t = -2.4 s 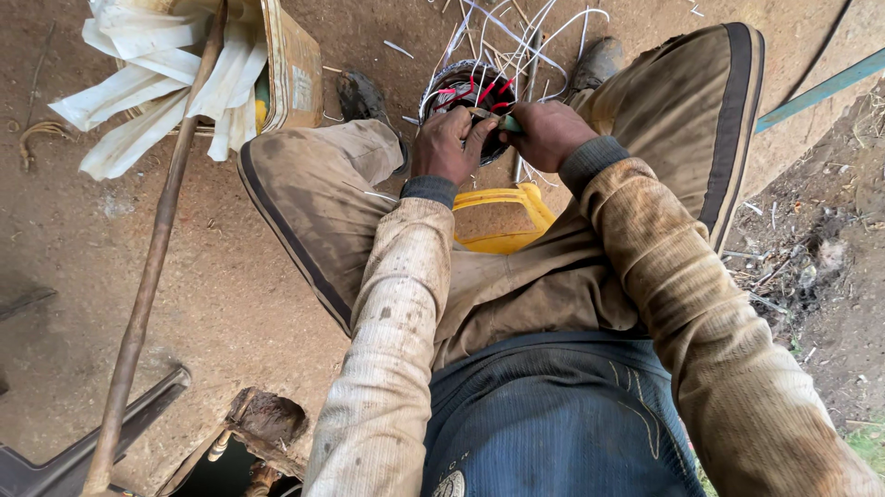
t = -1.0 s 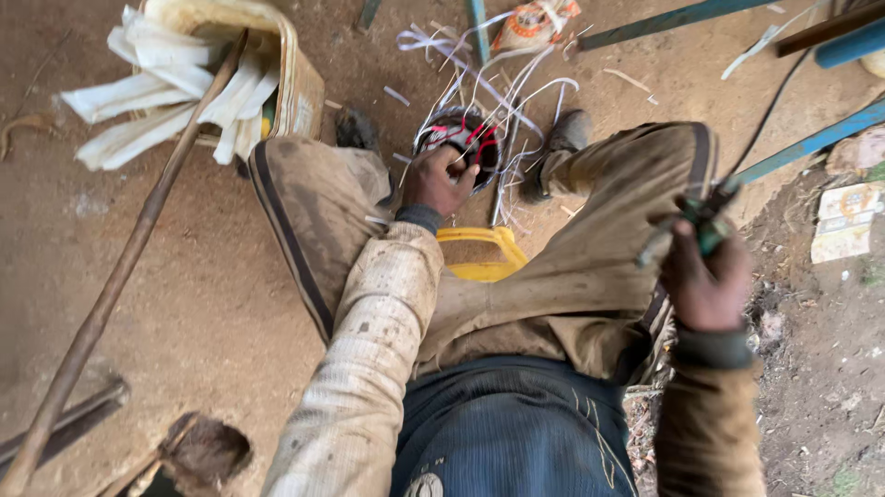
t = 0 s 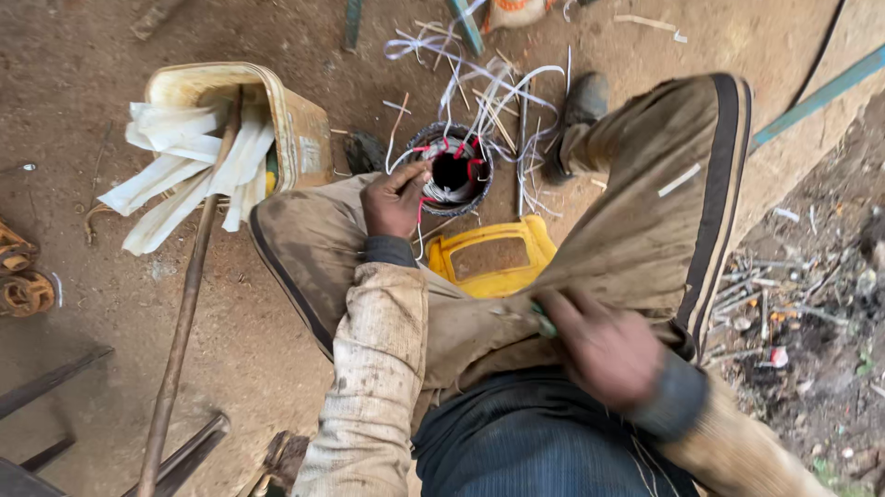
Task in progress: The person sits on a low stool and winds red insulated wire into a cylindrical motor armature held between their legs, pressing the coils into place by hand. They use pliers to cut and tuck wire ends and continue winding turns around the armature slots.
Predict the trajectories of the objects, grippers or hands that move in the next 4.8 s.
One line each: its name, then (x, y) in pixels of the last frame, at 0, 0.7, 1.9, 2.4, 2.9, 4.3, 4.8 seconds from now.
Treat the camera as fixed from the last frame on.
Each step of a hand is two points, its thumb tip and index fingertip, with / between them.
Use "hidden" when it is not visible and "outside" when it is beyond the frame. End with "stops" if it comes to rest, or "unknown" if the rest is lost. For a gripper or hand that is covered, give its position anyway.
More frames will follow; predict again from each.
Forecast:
teal-handled pliers: (548, 324) (638, 419) (620, 404) (640, 411) (688, 353) (485, 194) (491, 196)
red-sleeved copper wire leads: (429, 164) (418, 192) (442, 172) (444, 167) (448, 160) (452, 178) (456, 180)
left hand: (428, 175)/(425, 163) (420, 198)/(420, 191) (441, 180)/(439, 170) (442, 177)/(441, 170) (446, 170)/(446, 162) (471, 191)/(440, 196) (475, 194)/(442, 197)
right hand: (558, 334)/(539, 293) (686, 430)/(662, 398) (465, 197)/(490, 131) (632, 425)/(642, 359) (672, 357)/(669, 324) (519, 212)/(504, 213) (522, 212)/(505, 215)

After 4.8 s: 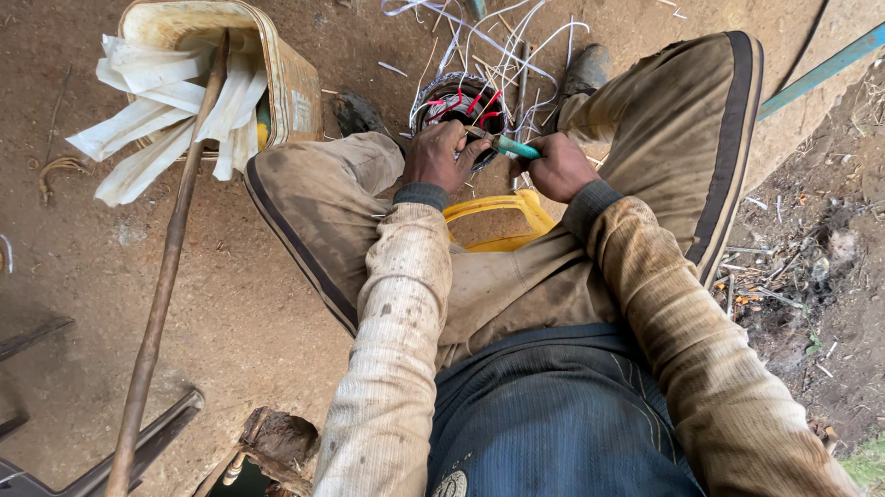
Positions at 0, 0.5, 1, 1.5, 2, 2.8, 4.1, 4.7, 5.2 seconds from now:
teal-handled pliers: (507, 145) (509, 142) (520, 137) (644, 173) (629, 348) hidden (638, 352) stops
red-sleeved copper wire leads: (470, 130) (471, 128) (472, 127) (466, 122) (452, 123) (457, 123) (457, 105) (473, 118) (476, 119)
left hand: (490, 143)/(455, 147) (492, 140)/(455, 147) (499, 133)/(452, 155) (482, 129)/(451, 144) (450, 129)/(451, 118) (471, 139)/(453, 116) (449, 116)/(445, 108) (465, 127)/(461, 123) (468, 135)/(464, 122)
right hand: (535, 165)/(516, 169) (533, 160)/(517, 162) (545, 169)/(528, 155) (654, 207)/(635, 167) (664, 368)/(637, 352) (470, 148)/(461, 135) (473, 112)/(466, 101) (486, 122)/(479, 114) (481, 118)/(483, 126)

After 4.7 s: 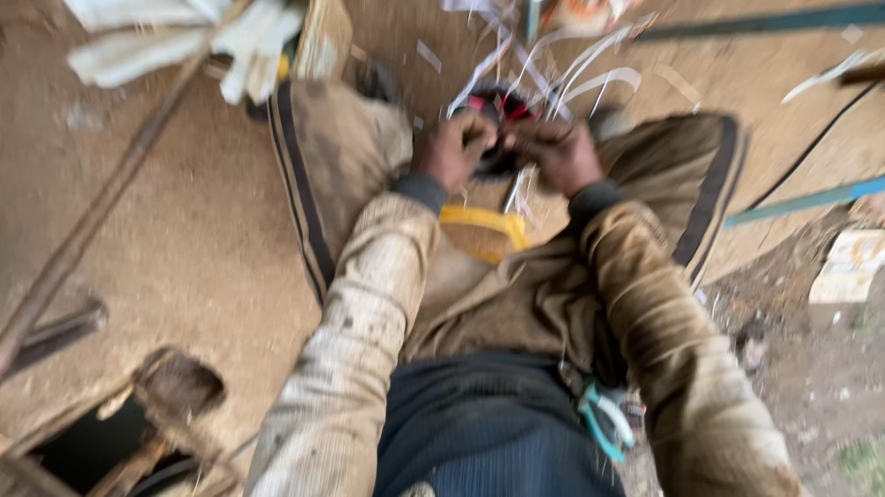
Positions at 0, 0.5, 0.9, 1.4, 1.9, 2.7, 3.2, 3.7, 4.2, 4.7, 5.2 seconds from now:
red-sleeved copper wire leads: (501, 135) (503, 137) (501, 129) (492, 130) (489, 124) (490, 121) (489, 119) (489, 119) (486, 119) (481, 127) (482, 130)
left hand: (490, 141)/(488, 136) (490, 149)/(491, 136) (490, 145)/(494, 129) (482, 145)/(484, 132) (479, 137)/(480, 125) (471, 137)/(482, 119) (483, 130)/(483, 117) (483, 127)/(481, 119) (477, 122)/(483, 118) (475, 136)/(475, 128) (479, 138)/(467, 134)
right hand: (511, 144)/(507, 134) (510, 138)/(508, 146) (503, 132)/(502, 140) (500, 134)/(498, 144) (499, 125)/(493, 135) (498, 121)/(494, 130) (495, 117)/(493, 127) (492, 116)/(489, 124) (488, 112)/(486, 121) (485, 125)/(486, 132) (488, 129)/(489, 134)

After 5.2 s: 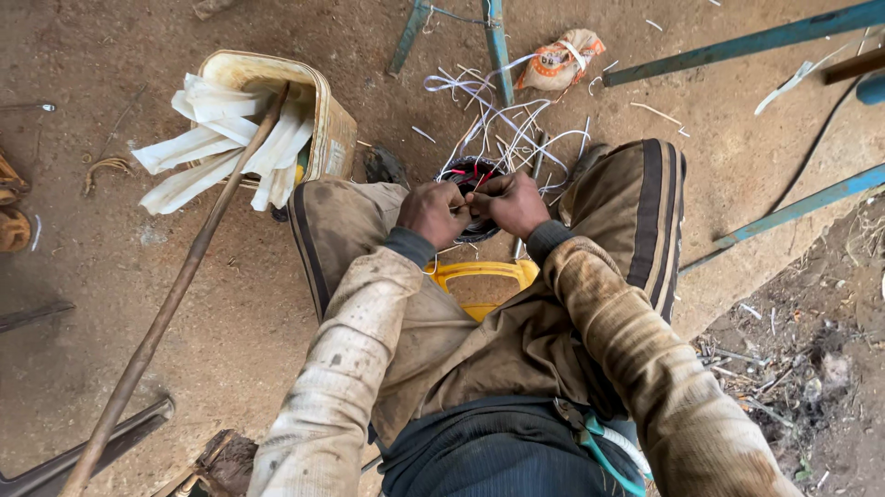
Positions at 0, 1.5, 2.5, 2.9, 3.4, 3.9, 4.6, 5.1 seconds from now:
red-sleeved copper wire leads: (467, 200) (475, 182) (469, 176) (464, 181) stops
left hand: (466, 207)/(455, 206) (474, 186)/(471, 183) (467, 176)/(471, 176) (465, 185)/(466, 185) (463, 195)/(457, 193) (466, 192)/(458, 198) (471, 188)/(472, 188) (462, 193)/(462, 187)
right hand: (473, 198)/(475, 201) (480, 181)/(479, 183) (471, 176)/(471, 179) (469, 180)/(468, 183) (467, 185)/(467, 189) (472, 185)/(471, 186) stops

